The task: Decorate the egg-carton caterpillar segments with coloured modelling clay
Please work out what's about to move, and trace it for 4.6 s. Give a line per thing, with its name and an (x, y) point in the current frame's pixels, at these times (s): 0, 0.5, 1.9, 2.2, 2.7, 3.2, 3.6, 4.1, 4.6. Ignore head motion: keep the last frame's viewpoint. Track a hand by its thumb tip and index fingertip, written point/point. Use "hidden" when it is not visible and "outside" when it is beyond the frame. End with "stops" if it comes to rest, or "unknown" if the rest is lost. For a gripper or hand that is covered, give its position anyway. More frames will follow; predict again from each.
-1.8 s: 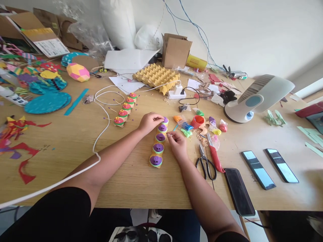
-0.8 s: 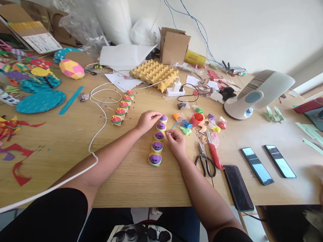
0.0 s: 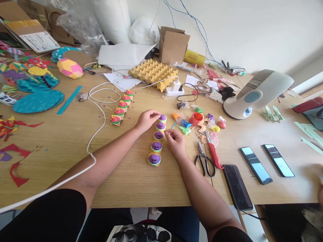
left hand: (161, 116)/(160, 115) (161, 116)/(160, 116) (156, 124)/(156, 122) (155, 135)/(158, 133) (156, 138)/(160, 135) (157, 137)/(160, 135) (156, 138)/(160, 136) (156, 139)/(161, 137) (159, 139)/(161, 136)
right hand: (166, 132)/(163, 134) (165, 132)/(163, 134) (165, 132)/(165, 136) (163, 134)/(163, 135) (163, 135)/(161, 134) (161, 136)/(164, 139) (171, 131)/(171, 141) (165, 134)/(165, 140) (163, 136)/(160, 140)

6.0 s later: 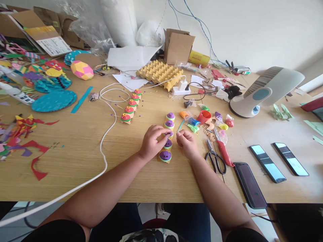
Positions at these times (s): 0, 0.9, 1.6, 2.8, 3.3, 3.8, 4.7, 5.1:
right hand: (177, 133)/(178, 138) (176, 132)/(173, 137) stops

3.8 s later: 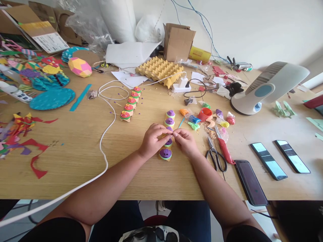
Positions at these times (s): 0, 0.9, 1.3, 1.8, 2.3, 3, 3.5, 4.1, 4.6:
small piece of dark modelling clay: (173, 132) (173, 132) (172, 132) (172, 132) (172, 132) (172, 133) (176, 128) stops
left hand: (171, 134)/(172, 133) (170, 134)/(173, 133) (170, 132)/(171, 132) (170, 133)/(171, 132) (170, 133)/(171, 133) (171, 134)/(171, 134) (166, 127)/(166, 127) (171, 112)/(170, 112) (173, 113)/(172, 113)
right hand: (173, 133)/(173, 135) (173, 133)/(173, 135) (172, 133)/(171, 135) (172, 134)/(171, 136) (171, 136)/(171, 136) (171, 135)/(171, 136) (175, 129)/(176, 130) stops

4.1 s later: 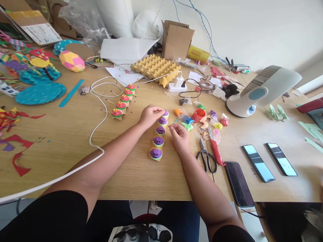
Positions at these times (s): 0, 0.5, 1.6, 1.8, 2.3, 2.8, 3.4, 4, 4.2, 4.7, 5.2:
small piece of dark modelling clay: (170, 126) (169, 127) (169, 127) (169, 128) (169, 128) (171, 128) (171, 129) (166, 132) stops
left hand: (165, 111)/(164, 112) (166, 112)/(166, 112) (164, 109)/(163, 108) (167, 111)/(166, 108) (164, 105)/(164, 104) (157, 125)/(159, 122) (152, 124)/(155, 122) (164, 134)/(164, 130) (164, 134)/(165, 131) (162, 132)/(162, 130) (164, 134)/(164, 130)
right hand: (170, 127)/(169, 128) (168, 127)/(167, 129) (168, 127)/(167, 129) (168, 127)/(167, 129) (168, 127)/(167, 129) (170, 129)/(170, 134) (171, 129)/(173, 136) (165, 131)/(166, 137) (164, 133)/(166, 140) (164, 133)/(163, 137) (163, 134)/(162, 139)

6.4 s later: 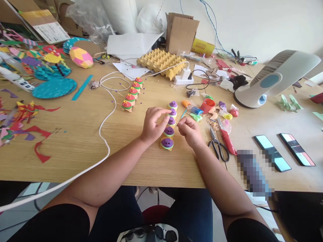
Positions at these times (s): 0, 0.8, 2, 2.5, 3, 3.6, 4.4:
left hand: (169, 116)/(171, 113) (171, 118)/(173, 115) (176, 123)/(175, 123) (176, 121)/(175, 121) (172, 118)/(173, 118) (171, 118)/(173, 118) (173, 120)/(176, 119)
right hand: (178, 122)/(180, 126) (183, 121)/(187, 128) (178, 121)/(176, 130) (177, 120)/(178, 124) (183, 116)/(185, 126) (180, 118)/(178, 123) (180, 118)/(178, 124)

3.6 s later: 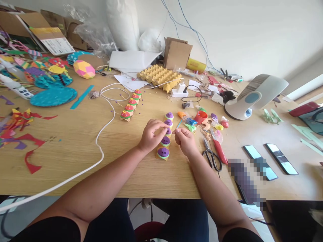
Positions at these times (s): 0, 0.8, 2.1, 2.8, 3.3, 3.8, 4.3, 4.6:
small piece of dark modelling clay: (174, 132) (173, 131) (172, 131) (171, 131) (173, 131) (179, 125) (175, 117) (173, 115)
left hand: (167, 128)/(169, 128) (169, 130)/(171, 130) (170, 131)/(171, 131) (170, 130)/(170, 131) (165, 125)/(166, 124) (164, 124)/(165, 122) stops
right hand: (175, 129)/(174, 133) (175, 129)/(174, 134) (173, 130)/(173, 134) (172, 131)/(172, 134) (173, 130)/(173, 133) (179, 124)/(179, 127) (174, 117)/(175, 121) (172, 117)/(172, 119)

